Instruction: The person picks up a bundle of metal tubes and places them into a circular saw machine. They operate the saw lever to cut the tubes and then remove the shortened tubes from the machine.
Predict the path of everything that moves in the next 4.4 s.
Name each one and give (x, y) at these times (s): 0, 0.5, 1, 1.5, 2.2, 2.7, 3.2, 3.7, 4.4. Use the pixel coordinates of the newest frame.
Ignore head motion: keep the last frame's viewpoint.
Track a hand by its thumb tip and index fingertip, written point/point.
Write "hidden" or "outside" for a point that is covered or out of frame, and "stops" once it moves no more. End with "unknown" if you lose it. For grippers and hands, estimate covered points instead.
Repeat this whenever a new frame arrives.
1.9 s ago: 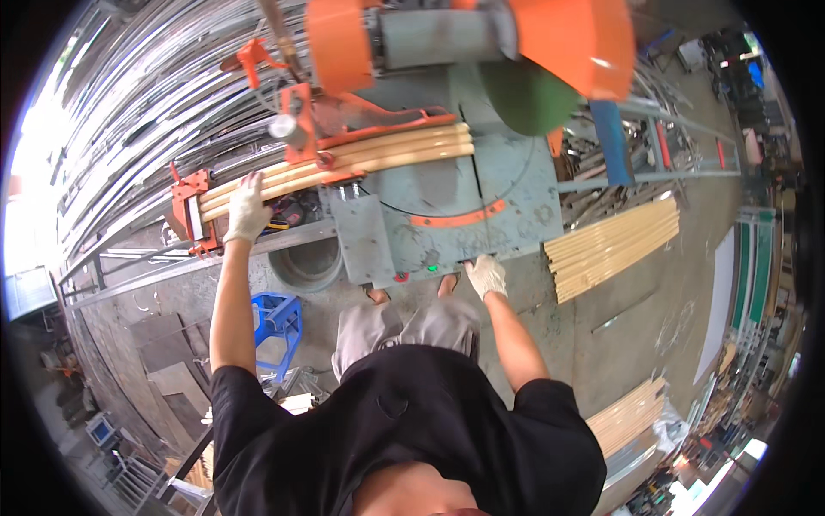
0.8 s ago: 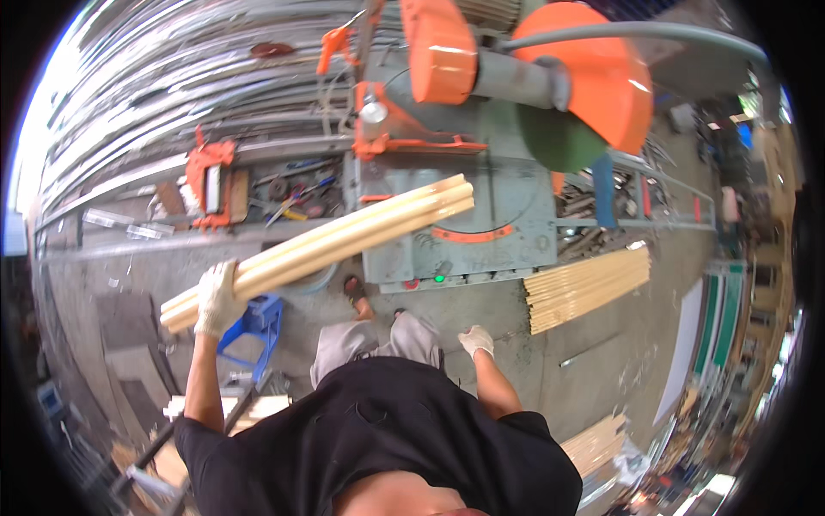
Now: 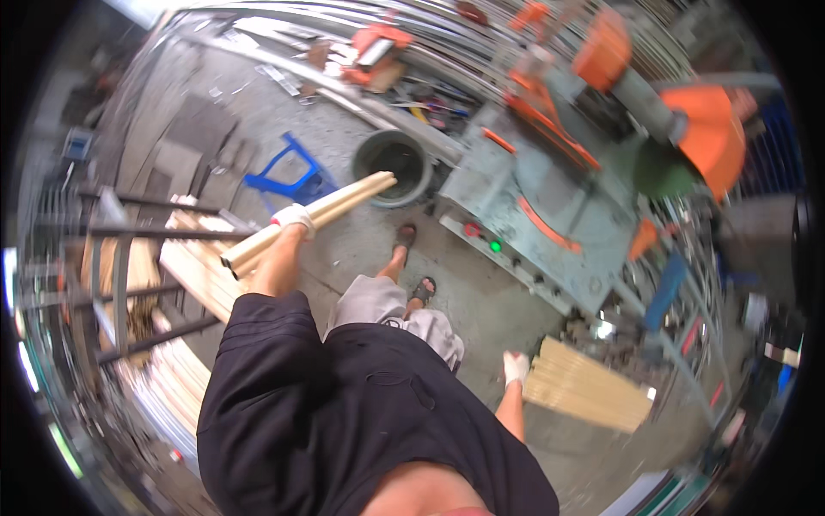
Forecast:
short bundle of beige metal tubes: (309, 217) (273, 350) (213, 271) (208, 243) hidden hidden hidden hidden hidden
left hand: (306, 235)/(300, 220) (302, 410)/(286, 406) (238, 286)/(233, 297) (226, 254)/(225, 263) (269, 268)/(268, 267) (354, 250)/(353, 251) (444, 290)/(442, 289) (514, 331)/(510, 332) (469, 379)/(461, 373)
right hand: (504, 354)/(506, 357) (475, 303)/(478, 305) (420, 260)/(424, 263) (405, 271)/(412, 274) (392, 305)/(399, 308) (390, 418)/(385, 420) (411, 413)/(404, 414) (496, 425)/(494, 422) (500, 387)/(504, 384)

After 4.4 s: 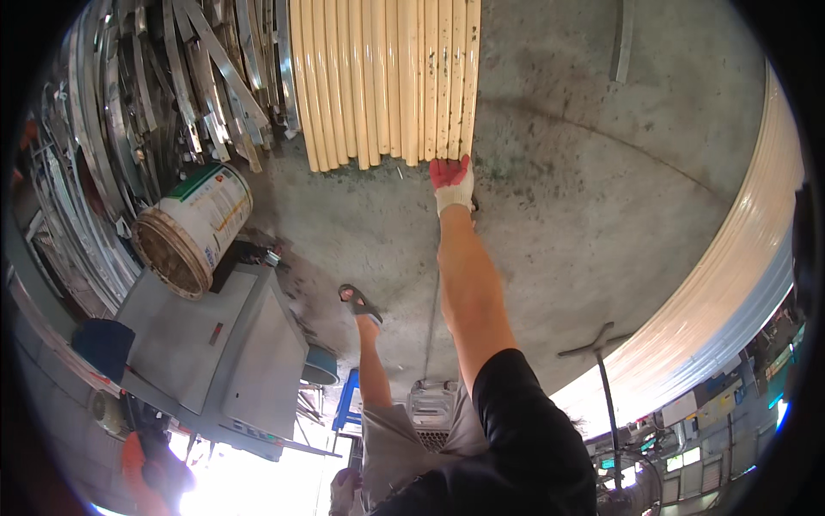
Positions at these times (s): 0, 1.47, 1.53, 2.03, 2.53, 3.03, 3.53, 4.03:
long bundle of beige metal tubes: (451, 71) hidden hidden hidden outside outside (235, 447) (208, 374)
right hand: (467, 157)/(457, 150) (761, 349)/(772, 284) unknown

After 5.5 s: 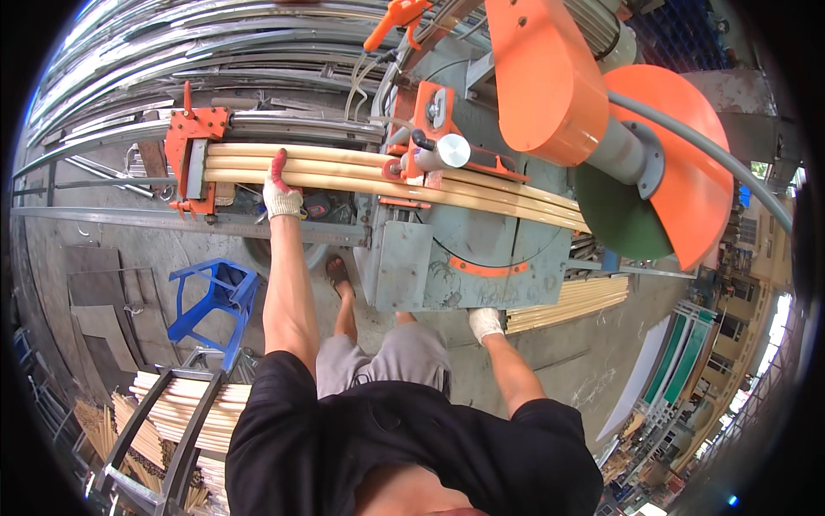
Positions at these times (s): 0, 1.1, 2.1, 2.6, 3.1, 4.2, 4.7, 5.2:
long bundle of beige metal tubes: (438, 184) (503, 194) stops
orange circular saw head with lever: (632, 152) (667, 220) (623, 328) (615, 334) (606, 330) (601, 325) stops
left hand: (281, 153)/(281, 150) (239, 337)/(246, 342) (578, 489)/(599, 474) (576, 488)/(595, 477) (573, 484)/(592, 474) (561, 483)/(580, 469) (554, 481)/(572, 465) (550, 474)/(567, 465)

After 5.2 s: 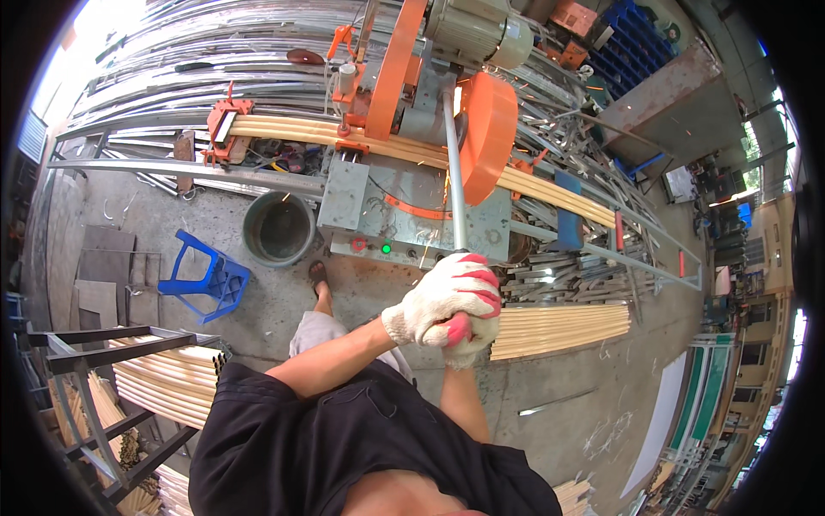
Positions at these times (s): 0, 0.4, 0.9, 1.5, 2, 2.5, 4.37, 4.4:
short bundle of beige metal tubes: hidden hidden (330, 122) (341, 145) (341, 142) (330, 144) (199, 411) (189, 405)
orange circular saw head with lever: (451, 125) (448, 119) (461, 61) (472, 60) stops
left hand: (467, 329)/(490, 313) (457, 324)/(482, 301) (302, 164)/(301, 149) (295, 147)/(311, 124) (294, 147)/(311, 125) (274, 151)/(284, 133) (235, 420)/(233, 430) (225, 413)/(223, 424)
right hand: (449, 312)/(448, 298) (446, 316)/(442, 314) outside (471, 160)/(469, 172) (414, 272)/(418, 279) (413, 300)/(421, 307) (354, 303)/(359, 303) (351, 304)/(356, 304)

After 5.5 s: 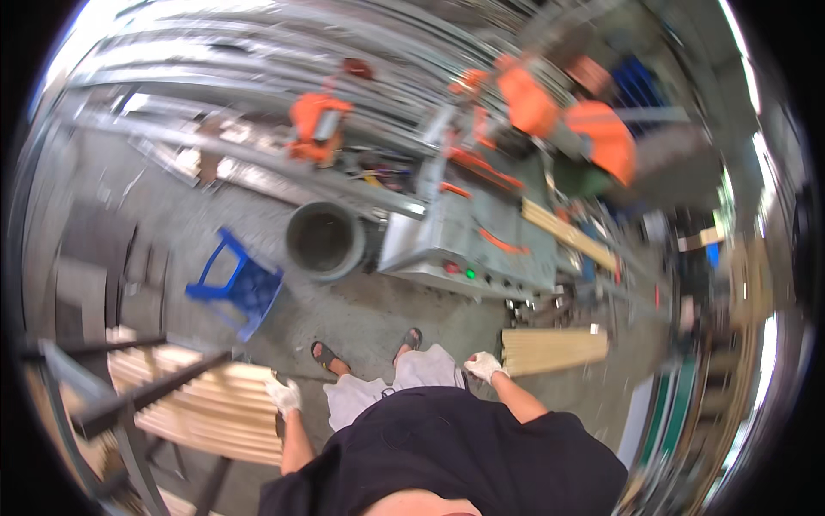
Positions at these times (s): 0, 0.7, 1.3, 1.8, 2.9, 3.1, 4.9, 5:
long bundle of beige metal tubes: (571, 236) (598, 238) (590, 243) (542, 202) (438, 154) (455, 156) (464, 177) (464, 177)
orange circular saw head with lever: (567, 132) (567, 132) (567, 132) (567, 132) (567, 132) (567, 132) (586, 149) (587, 150)
left hand: (288, 379)/(271, 373) (533, 244)/(539, 231) (537, 245)/(541, 232) (459, 209)/(464, 190) (380, 167)/(386, 140) (387, 168)/(396, 135) (331, 270)/(322, 243) (315, 325)/(293, 304)
right hand: (468, 366)/(471, 368) (476, 398)/(470, 401) (483, 402)/(476, 406) (484, 358)/(481, 361) (475, 310)/(474, 315) (483, 299)/(486, 305) (733, 123)/(717, 117) (727, 116)/(717, 117)

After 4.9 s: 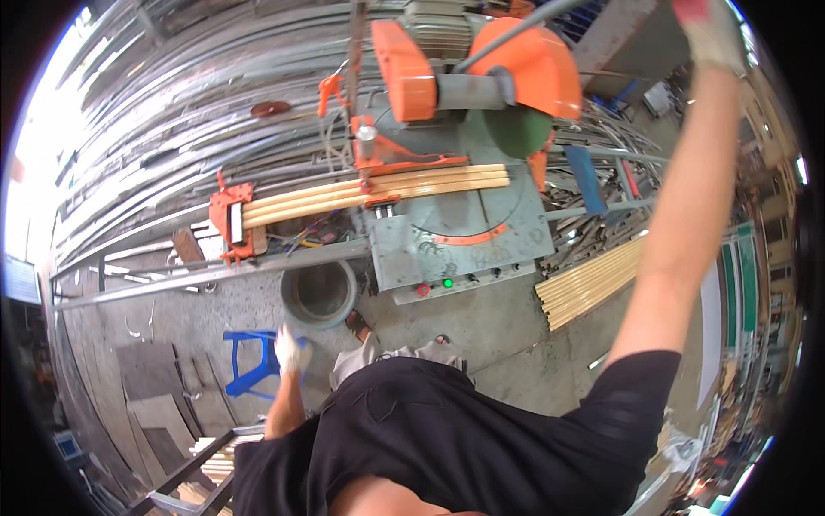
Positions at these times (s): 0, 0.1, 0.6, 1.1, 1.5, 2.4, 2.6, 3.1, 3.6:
orange circular saw head with lever: (492, 84) (495, 85) (506, 152) (496, 156) (492, 160) stops
left hand: (305, 344)/(286, 325) (320, 389)/(297, 378) (409, 321)/(401, 304) (615, 337)/(626, 316) (608, 340)/(621, 318) (604, 344)/(616, 321) (601, 345)/(613, 323) (595, 348)/(607, 328) (588, 355)/(603, 336)

